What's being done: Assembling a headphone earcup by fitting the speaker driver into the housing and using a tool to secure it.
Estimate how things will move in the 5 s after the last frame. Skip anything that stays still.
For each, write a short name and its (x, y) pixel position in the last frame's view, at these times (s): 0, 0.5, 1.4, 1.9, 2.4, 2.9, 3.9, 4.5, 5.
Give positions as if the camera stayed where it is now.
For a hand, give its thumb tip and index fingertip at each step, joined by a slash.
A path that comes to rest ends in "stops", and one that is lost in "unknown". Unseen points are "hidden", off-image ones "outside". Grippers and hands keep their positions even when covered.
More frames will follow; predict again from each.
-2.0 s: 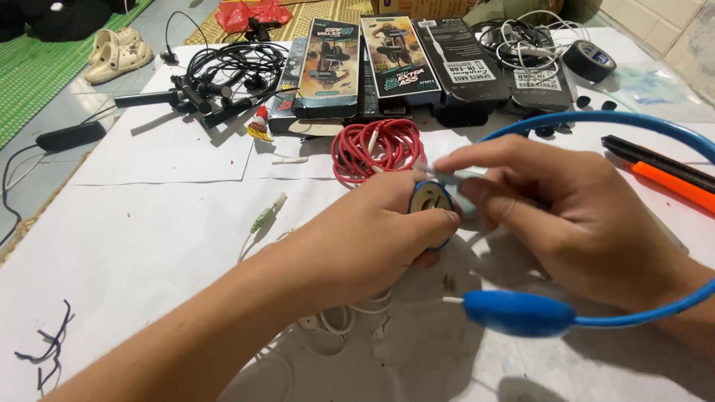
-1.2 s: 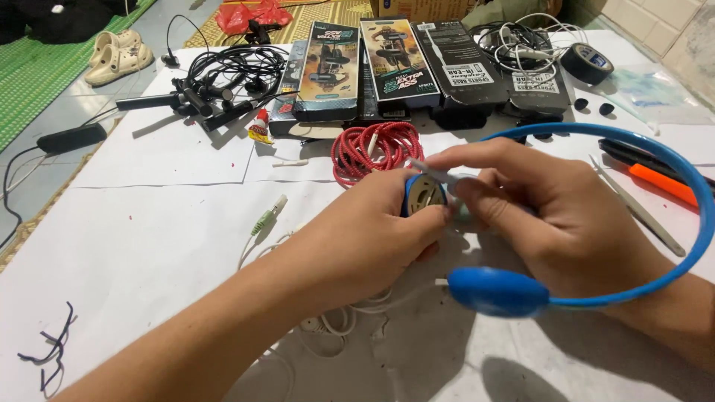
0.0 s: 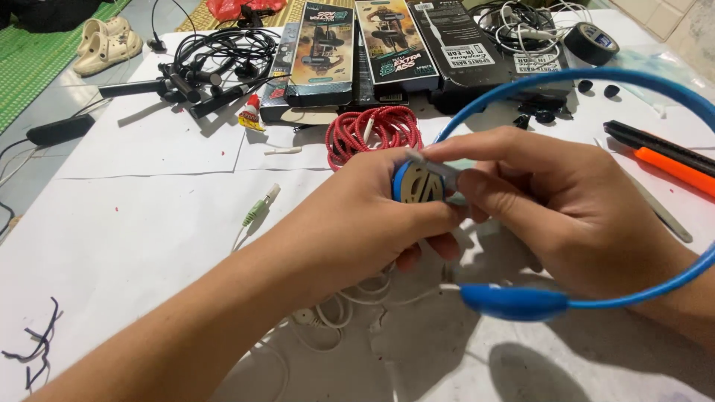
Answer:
blue headphones: (418, 184) (420, 189) (404, 171) (409, 175) (409, 174) (413, 178) (414, 169) (422, 157) (430, 149)
thin gray pen-like tool: (445, 172) (460, 160) (462, 193) (470, 188) (478, 178) (466, 164) (473, 191) (475, 174) (473, 178)
left hand: (462, 210)/(471, 214) (442, 112)/(412, 210) (401, 116)/(417, 178) (402, 107)/(419, 190) (400, 99)/(404, 192) (413, 148)/(407, 187) (408, 119)/(417, 183) (405, 103)/(402, 174) (418, 109)/(408, 169)
right hand: (469, 184)/(426, 159) (482, 170)/(443, 139) (464, 215)/(423, 179) (458, 205)/(428, 175) (459, 199)/(431, 157) (468, 184)/(431, 148) (451, 200)/(440, 199) (461, 181)/(453, 180) (457, 189)/(455, 199)

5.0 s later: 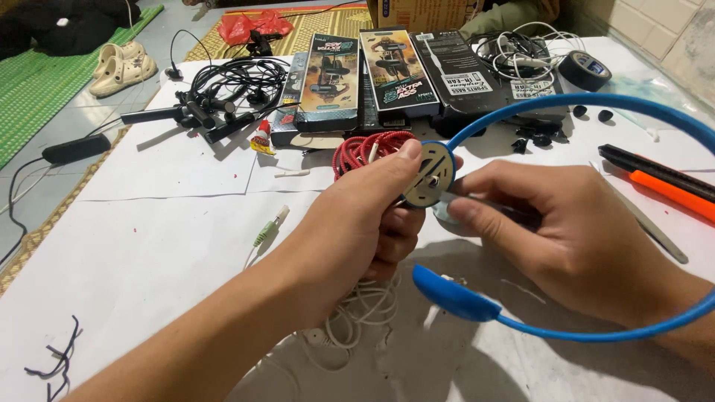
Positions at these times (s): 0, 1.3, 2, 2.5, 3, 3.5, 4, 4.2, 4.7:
blue headphones: (430, 175) (434, 197) (424, 191) (422, 190) (418, 185) (423, 181) (427, 178) (430, 170) (427, 190)
thin gray pen-like tool: (471, 201) (475, 209) (447, 201) (449, 185) (449, 191) (453, 190) (460, 199) stops
left hand: (418, 139)/(409, 194) (428, 150)/(452, 186) (421, 148)/(422, 226) (421, 170)/(409, 200) (400, 159)/(420, 198) (417, 150)/(442, 162) (420, 150)/(403, 199) (423, 147)/(444, 180) (422, 143)/(435, 204)
right hand: (457, 211)/(455, 221) (454, 221)/(468, 222) (449, 212)/(460, 224) (457, 199)/(469, 214) (455, 204)/(470, 218) (458, 203)/(456, 210) (455, 212)/(455, 223) (458, 211)/(459, 219) (460, 207)/(455, 216)

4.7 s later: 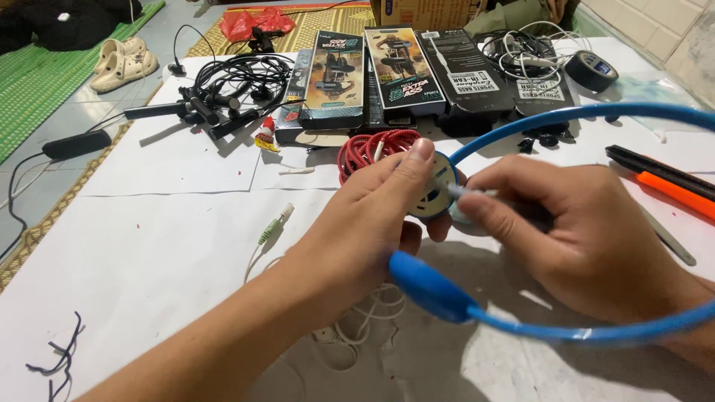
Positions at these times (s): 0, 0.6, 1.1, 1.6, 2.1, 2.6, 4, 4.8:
thin gray pen-like tool: (466, 193) (481, 204) (478, 193) (478, 197) (470, 204) (467, 170) (451, 179) (455, 186)
left hand: (429, 141)/(442, 202) (427, 144)/(443, 197) (433, 151)/(435, 200) (430, 149)/(439, 199) (426, 144)/(438, 206) (442, 191)/(440, 209) (434, 201)/(430, 207) (432, 188)/(426, 199)
right hand: (466, 206)/(460, 215) (461, 216)/(463, 225) (472, 202)/(481, 224) (469, 208)/(484, 231) (457, 220)/(487, 240) (476, 182)/(476, 200) (461, 198)/(468, 218) (466, 204)/(478, 231)

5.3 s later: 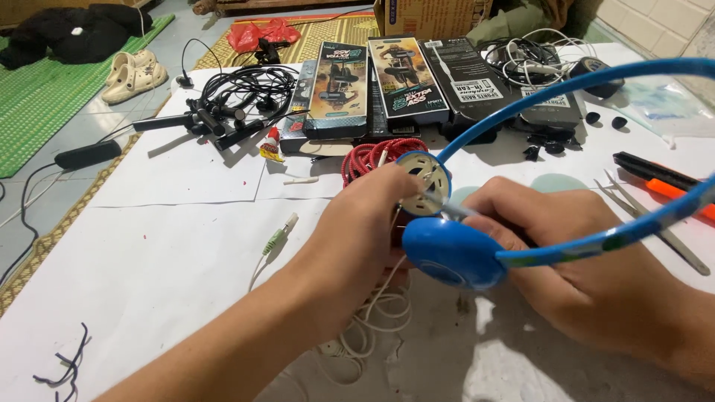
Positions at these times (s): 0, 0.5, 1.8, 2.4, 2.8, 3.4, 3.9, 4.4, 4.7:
blue headphones: (423, 185) (431, 189) (435, 194) (434, 196) (436, 197) (439, 200) (438, 199) (437, 202) (437, 205)
thin gray pen-like tool: (457, 210) (456, 211) (473, 189) (463, 211) (472, 198) (470, 203) (468, 212) (463, 215) (461, 215)
left hand: (410, 181)/(414, 205) (419, 152)/(429, 200) (419, 145)/(441, 213) (420, 147)/(413, 219) (423, 148)/(425, 220) (425, 151)/(425, 220) (425, 154)/(419, 219) (425, 158)/(431, 210) (423, 165)/(417, 219)
right hand: (468, 226)/(464, 245) (459, 223)/(466, 243) (478, 202)/(478, 205) (466, 226)/(478, 241) (478, 209)/(481, 227) (475, 221)/(487, 236) (468, 227)/(493, 250) (464, 226)/(497, 259) (466, 228)/(497, 261)

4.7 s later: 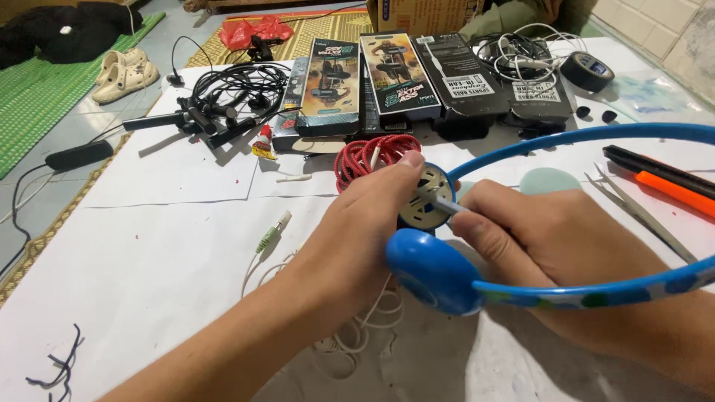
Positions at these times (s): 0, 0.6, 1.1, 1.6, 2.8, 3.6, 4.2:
left hand: (413, 157)/(408, 212) (421, 147)/(407, 212) (418, 144)/(422, 206) (420, 146)/(426, 201) (441, 190)/(428, 207) (434, 170)/(421, 208) (423, 198)/(415, 205)
right hand: (457, 220)/(488, 253) (468, 220)/(495, 240) (467, 221)/(492, 238) (454, 229)/(474, 243) (467, 220)/(475, 234) (462, 212)/(486, 243) (456, 222)/(479, 246)

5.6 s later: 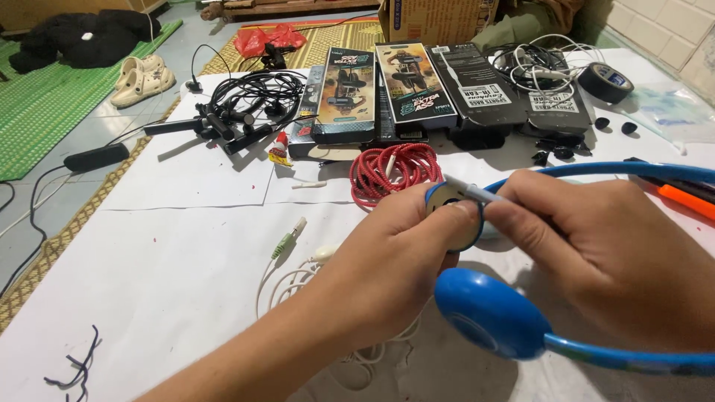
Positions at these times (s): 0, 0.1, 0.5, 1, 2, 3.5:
blue headphones: (454, 204) (451, 203) (456, 205) (453, 203) (446, 202) (420, 187)
thin gray pen-like tool: (478, 193) (489, 186) (471, 213) (481, 198) (482, 206) (489, 229)
left hand: (471, 213)/(452, 234) (469, 205)/(448, 234) (464, 223)/(448, 247) (470, 207)/(457, 239) (451, 210)/(436, 223) (408, 172)/(423, 198)
right hand: (494, 213)/(521, 249) (507, 207)/(543, 245) (495, 239)/(523, 261) (495, 220)/(522, 248) (490, 227)/(523, 258) (496, 248)/(532, 281)

